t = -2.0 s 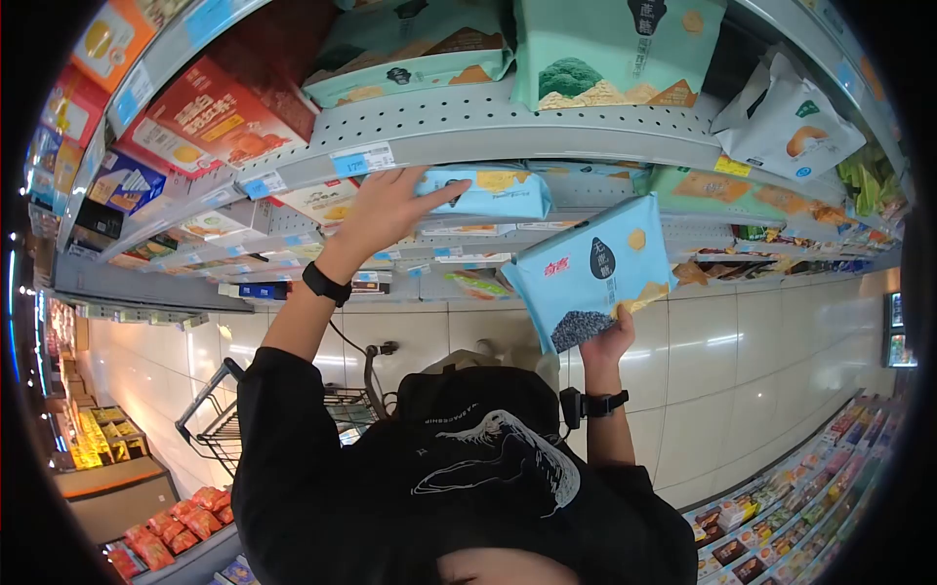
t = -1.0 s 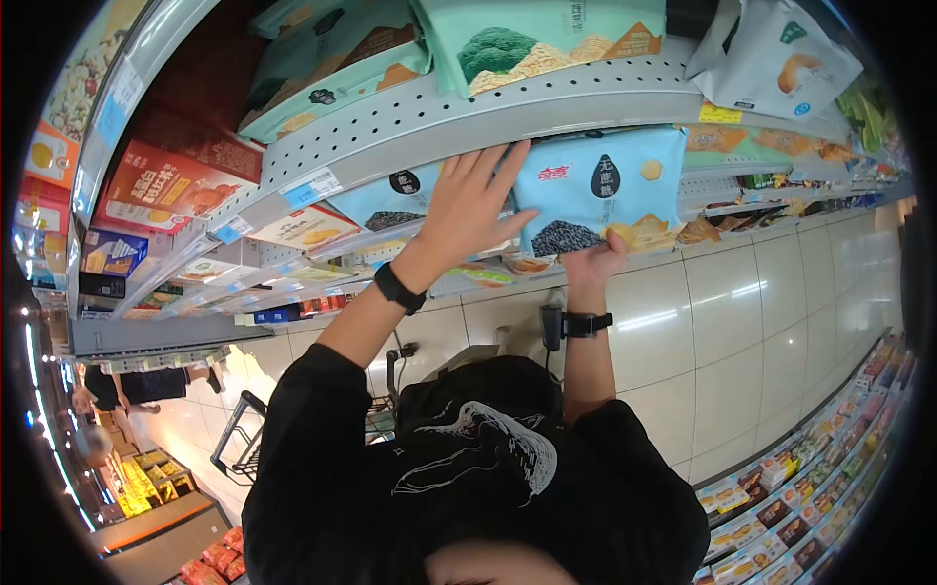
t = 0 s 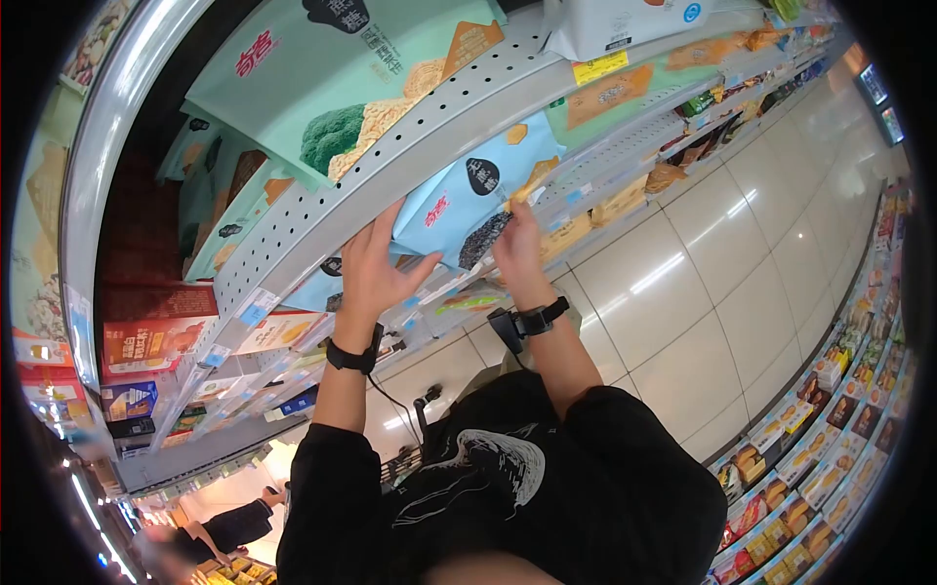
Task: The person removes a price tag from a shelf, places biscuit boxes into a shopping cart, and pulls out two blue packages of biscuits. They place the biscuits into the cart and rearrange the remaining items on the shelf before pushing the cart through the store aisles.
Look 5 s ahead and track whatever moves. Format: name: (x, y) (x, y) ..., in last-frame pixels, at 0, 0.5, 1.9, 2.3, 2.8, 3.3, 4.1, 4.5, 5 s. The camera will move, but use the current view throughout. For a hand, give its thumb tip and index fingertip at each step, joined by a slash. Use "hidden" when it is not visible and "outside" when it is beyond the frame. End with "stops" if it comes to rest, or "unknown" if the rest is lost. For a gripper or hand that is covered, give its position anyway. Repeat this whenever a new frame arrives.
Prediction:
large mint green biscuit package: (351, 66) (351, 66) (351, 66) (336, 46) (341, 61) (347, 26) hidden hidden (376, 56)
shopping cart: (341, 505) (341, 505) (341, 505) (341, 505) (341, 505) (341, 505) (407, 584) (382, 568) (356, 539)
left hand: (433, 246)/(402, 192) (413, 200)/(392, 182) (234, 253)/(190, 202) (283, 162)/(275, 148) (285, 149)/(272, 140) (305, 208)/(254, 190) (434, 527)/(427, 524) (398, 530)/(388, 529) (414, 432)/(405, 419)
right hand: (511, 198)/(508, 181) (507, 189)/(500, 198) (465, 2)/outside outside outside outside unknown

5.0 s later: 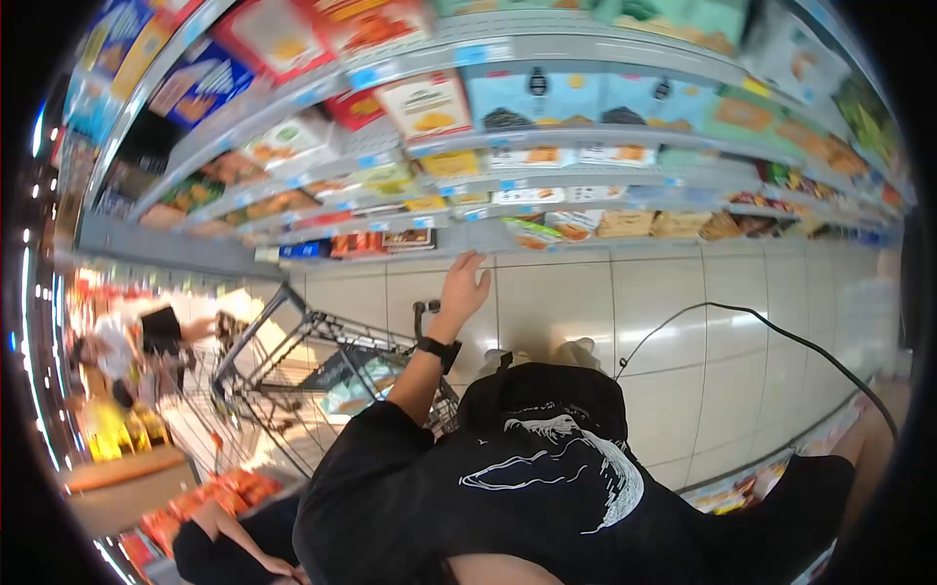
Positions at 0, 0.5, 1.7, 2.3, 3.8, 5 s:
shopping cart: (329, 388) (329, 388) (329, 388) (329, 388) (329, 388) (368, 419)
left hand: (485, 273)/(482, 257) (673, 273)/(677, 260) (756, 163)/(759, 163) (771, 149)/(773, 142) (760, 155)/(761, 143) (414, 416)/(417, 424)

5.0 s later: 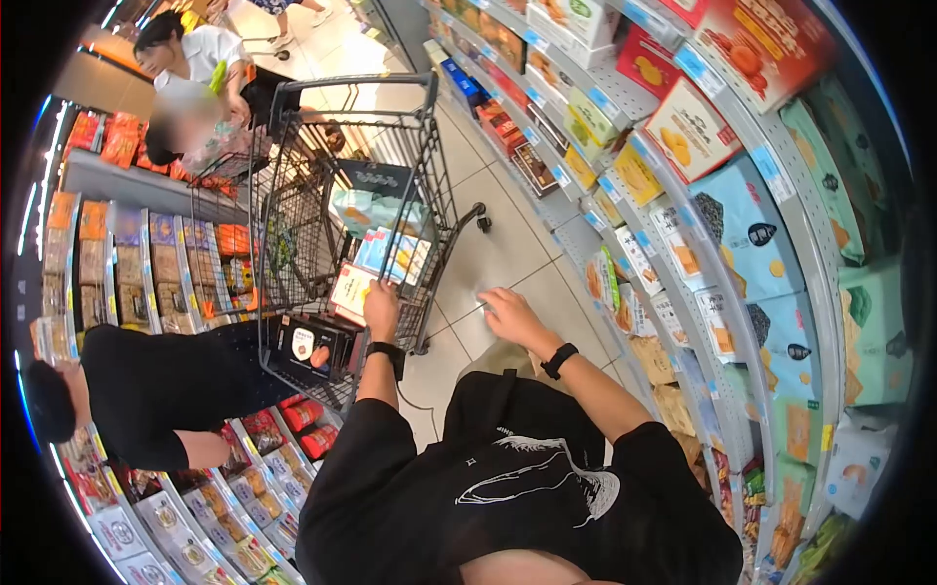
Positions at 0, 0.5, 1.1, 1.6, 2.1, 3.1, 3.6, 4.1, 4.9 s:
shopping cart: (356, 241) (400, 223) (482, 222) (554, 246) (528, 252) (502, 251) (527, 317) (563, 391) (591, 397)
left hand: (386, 281)/(380, 288) (463, 280)/(444, 293) (536, 278)/(537, 296) (599, 320)/(572, 316) (612, 361)/(610, 347) (542, 315)/(536, 311) (596, 389)/(585, 373) (579, 467)/(579, 454) outside/(663, 584)
right hand: (488, 314)/(482, 297) (482, 327)/(489, 300) (529, 351)/(546, 326) (568, 365)/(583, 341) (634, 434)/(647, 426) (564, 478)/(575, 470) (551, 473)/(567, 464) (557, 470)/(581, 474) (584, 562)/(593, 555)

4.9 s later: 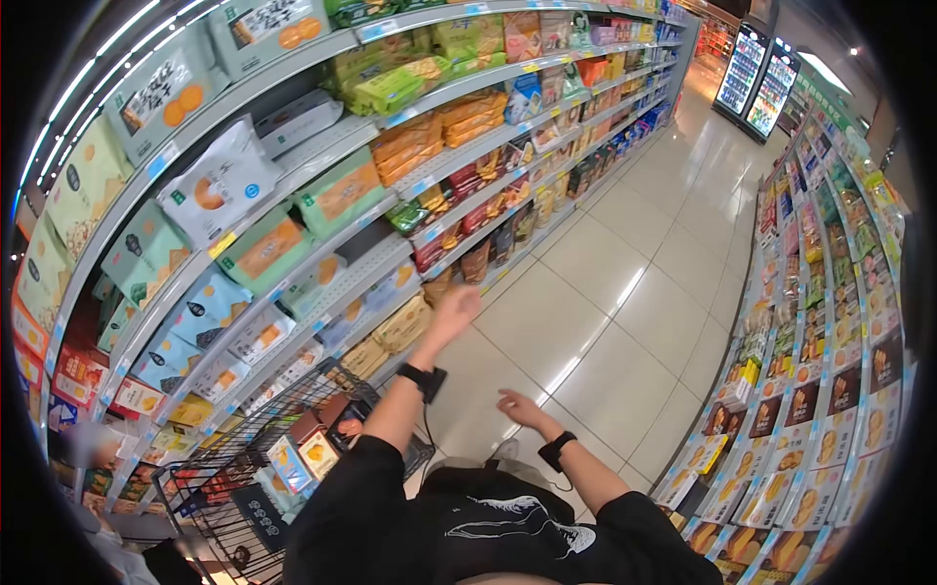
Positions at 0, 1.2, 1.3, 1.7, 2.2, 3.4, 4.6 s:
lime green cracker pack: (398, 85) (394, 80) (395, 85) (394, 81) (390, 72) stops
left hand: (476, 302)/(476, 293) (376, 92)/(367, 102) (377, 89)/(368, 100) (377, 88)/(362, 85) (362, 75)/(352, 68) (358, 82)/(346, 72) (436, 187)/(429, 177)
right hand: (495, 407)/(496, 392) (449, 71)/(452, 64) (439, 65)/(446, 58) (428, 68)/(438, 68) (427, 58)/(431, 54) (419, 67)/(431, 44) (454, 176)/(445, 155)

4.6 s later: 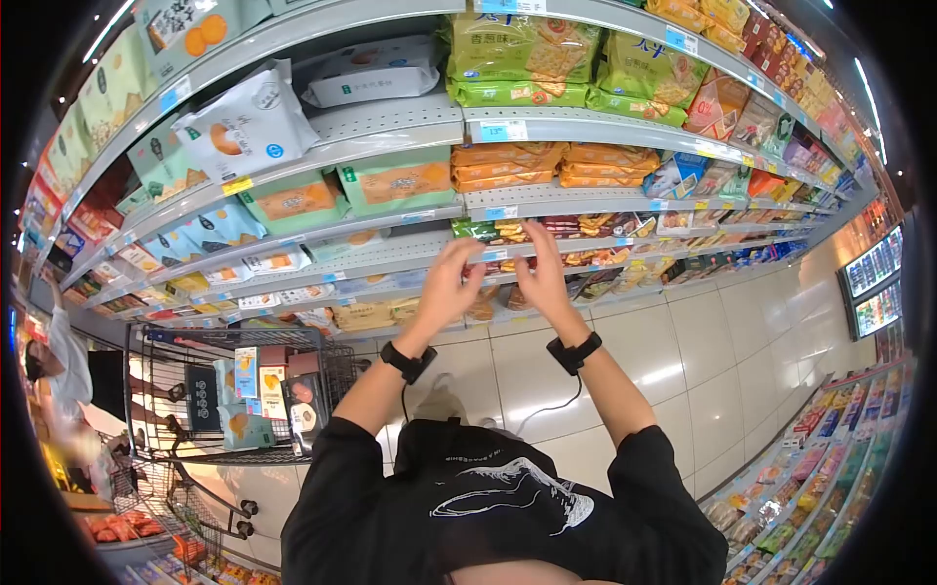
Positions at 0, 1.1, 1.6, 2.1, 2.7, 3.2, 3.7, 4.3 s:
white biscuit bag: (370, 75) (371, 82) (342, 88) (348, 92) (349, 89) (362, 84) (369, 86) (380, 86)
left hand: (480, 267)/(480, 248) (391, 97)/(376, 77) (387, 108)/(371, 76) (355, 121)/(356, 95) (316, 142)/(321, 128) (324, 131)/(324, 106) (326, 127)/(316, 98) (328, 128)/(319, 99)
right hand: (518, 256)/(522, 224) (423, 68)/(432, 67) (354, 28)/(363, 14) (365, 28)/(374, 15) (362, 28)/(372, 16) (360, 32)/(369, 19) (378, 58)/(368, 39) (387, 47)/(380, 36)

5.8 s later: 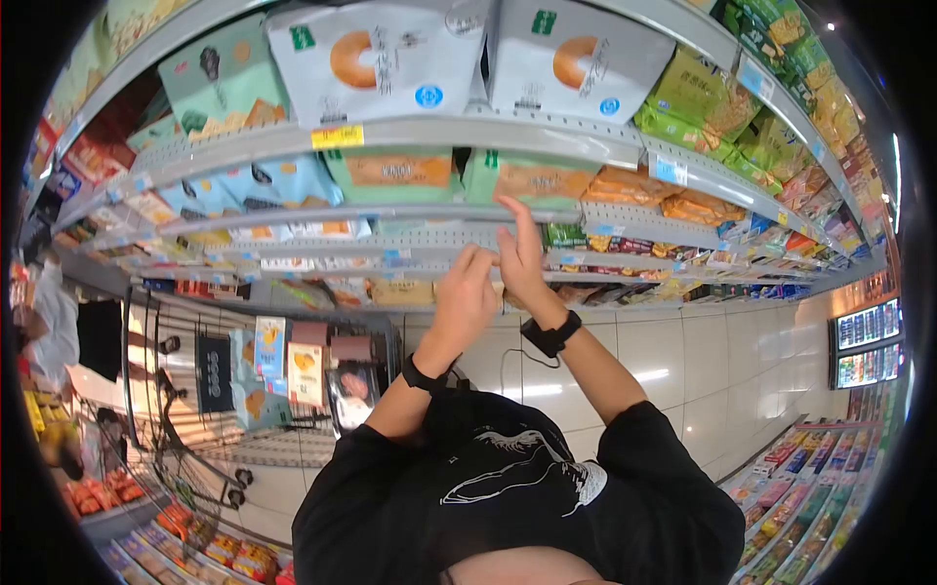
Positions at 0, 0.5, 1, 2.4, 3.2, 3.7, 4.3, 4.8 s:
shopping cart: (263, 373) (281, 397) (302, 394) (499, 453) (597, 484) (608, 465) (655, 454) (693, 450)
left hand: (484, 272)/(496, 262) (408, 392)/(371, 383) (448, 386)/(407, 379) (560, 505)/(561, 487) (580, 538)/(586, 525) (567, 572)/(577, 568) (564, 474)/(579, 459) (628, 442)/(650, 438)
right hand: (495, 230)/(499, 203) (447, 393)/(443, 373) (452, 433)/(457, 416) (514, 477)/(551, 478) (543, 485)/(563, 485) (540, 475)/(562, 478) (592, 472)/(603, 468) (625, 488)/(645, 489)

